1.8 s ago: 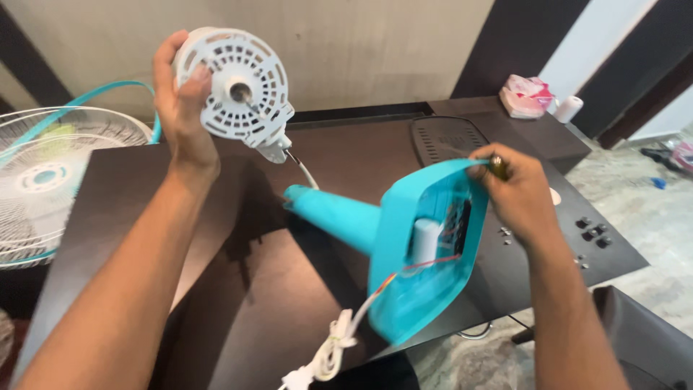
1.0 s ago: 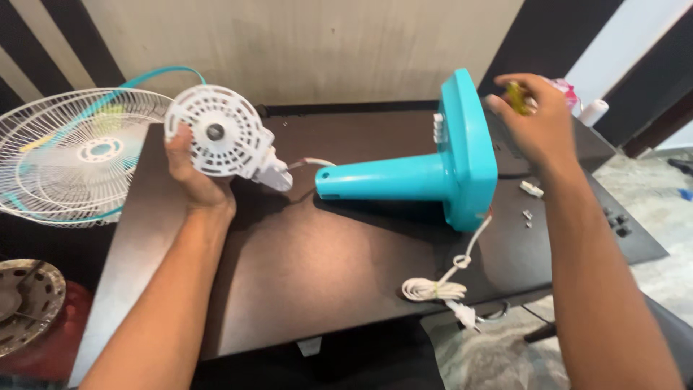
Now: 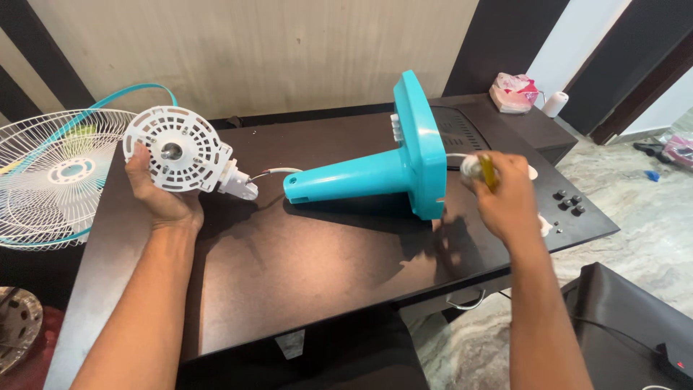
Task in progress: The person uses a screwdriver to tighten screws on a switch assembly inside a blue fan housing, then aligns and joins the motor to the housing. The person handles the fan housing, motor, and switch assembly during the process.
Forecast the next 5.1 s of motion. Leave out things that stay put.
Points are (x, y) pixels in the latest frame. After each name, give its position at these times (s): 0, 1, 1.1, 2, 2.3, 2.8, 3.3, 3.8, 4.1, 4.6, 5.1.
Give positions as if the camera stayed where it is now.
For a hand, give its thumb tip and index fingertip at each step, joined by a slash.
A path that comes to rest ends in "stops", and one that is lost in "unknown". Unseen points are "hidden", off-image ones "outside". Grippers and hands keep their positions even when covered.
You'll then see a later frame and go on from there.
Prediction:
white fan motor: (178, 149) (180, 150) (181, 148) (184, 148) (186, 147) (191, 147) (189, 146) (192, 152) (178, 168) (199, 188) (202, 187)
blue fan housing: (398, 166) (398, 166) (398, 166) (397, 156) (396, 159) (400, 158) (408, 158) (408, 158) (408, 158) (405, 156) (393, 137)
yellow-handled screwdriver: (488, 171) (499, 162) (518, 127) (436, 61) (438, 67) (439, 63) (444, 47) (337, 226) (399, 227) (393, 190) (369, 154)
bundled white power cord: (472, 168) (463, 195) stops
left hand: (135, 148)/(163, 127) (139, 148)/(159, 124) (136, 146)/(150, 124) (139, 148)/(143, 122) (140, 146)/(142, 123) (146, 147)/(147, 125) (145, 146)/(146, 123) (148, 150)/(149, 127) (77, 158)/(137, 145) (155, 157)/(156, 157) (163, 154)/(163, 161)
right hand: (469, 182)/(479, 157) (458, 173)/(477, 138) (470, 142)/(496, 112) (387, 113)/(389, 57) (388, 109)/(390, 61) (393, 101)/(390, 66) (365, 70)/(389, 32) (350, 180)/(318, 183) (375, 209)/(376, 199) (377, 191)/(375, 169) (355, 162)/(344, 141)

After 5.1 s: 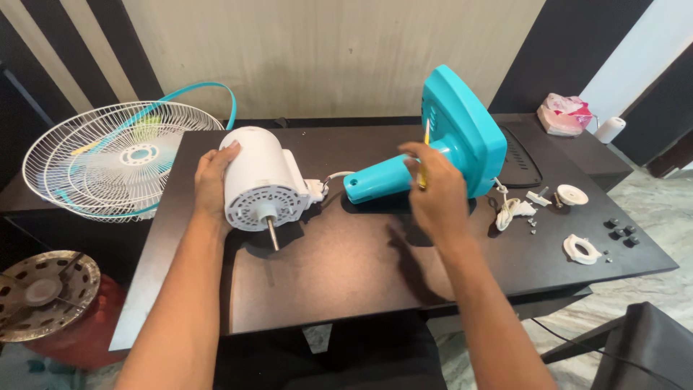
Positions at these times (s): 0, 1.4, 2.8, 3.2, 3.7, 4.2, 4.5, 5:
white fan motor: (261, 179) (262, 176) (269, 177) (271, 179) (273, 185) (276, 188) (275, 186) (275, 182)
yellow-handled screwdriver: (423, 163) (321, 148) (319, 161) (330, 147) (343, 146) (341, 156) (335, 153) (327, 147)
right hand: (408, 169)/(401, 148) (313, 217)/(307, 167) (316, 204)/(297, 152) (332, 181)/(305, 144) (328, 162)/(318, 140) (330, 159)/(327, 139) (335, 158)/(326, 148) (329, 156)/(322, 149)

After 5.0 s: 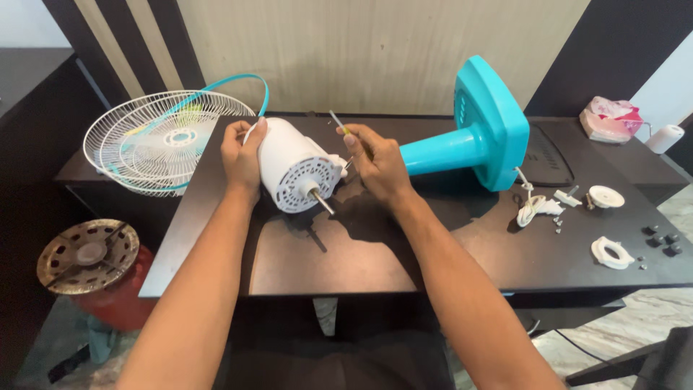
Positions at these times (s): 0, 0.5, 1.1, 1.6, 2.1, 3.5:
yellow-handled screwdriver: (344, 131) (340, 137) (341, 139) (341, 140) (340, 140) (359, 184)
right hand: (345, 139)/(340, 134) (343, 144)/(336, 138) (343, 143)/(337, 138) (341, 145)/(337, 140) (342, 145)/(339, 141) (358, 179)/(356, 173)

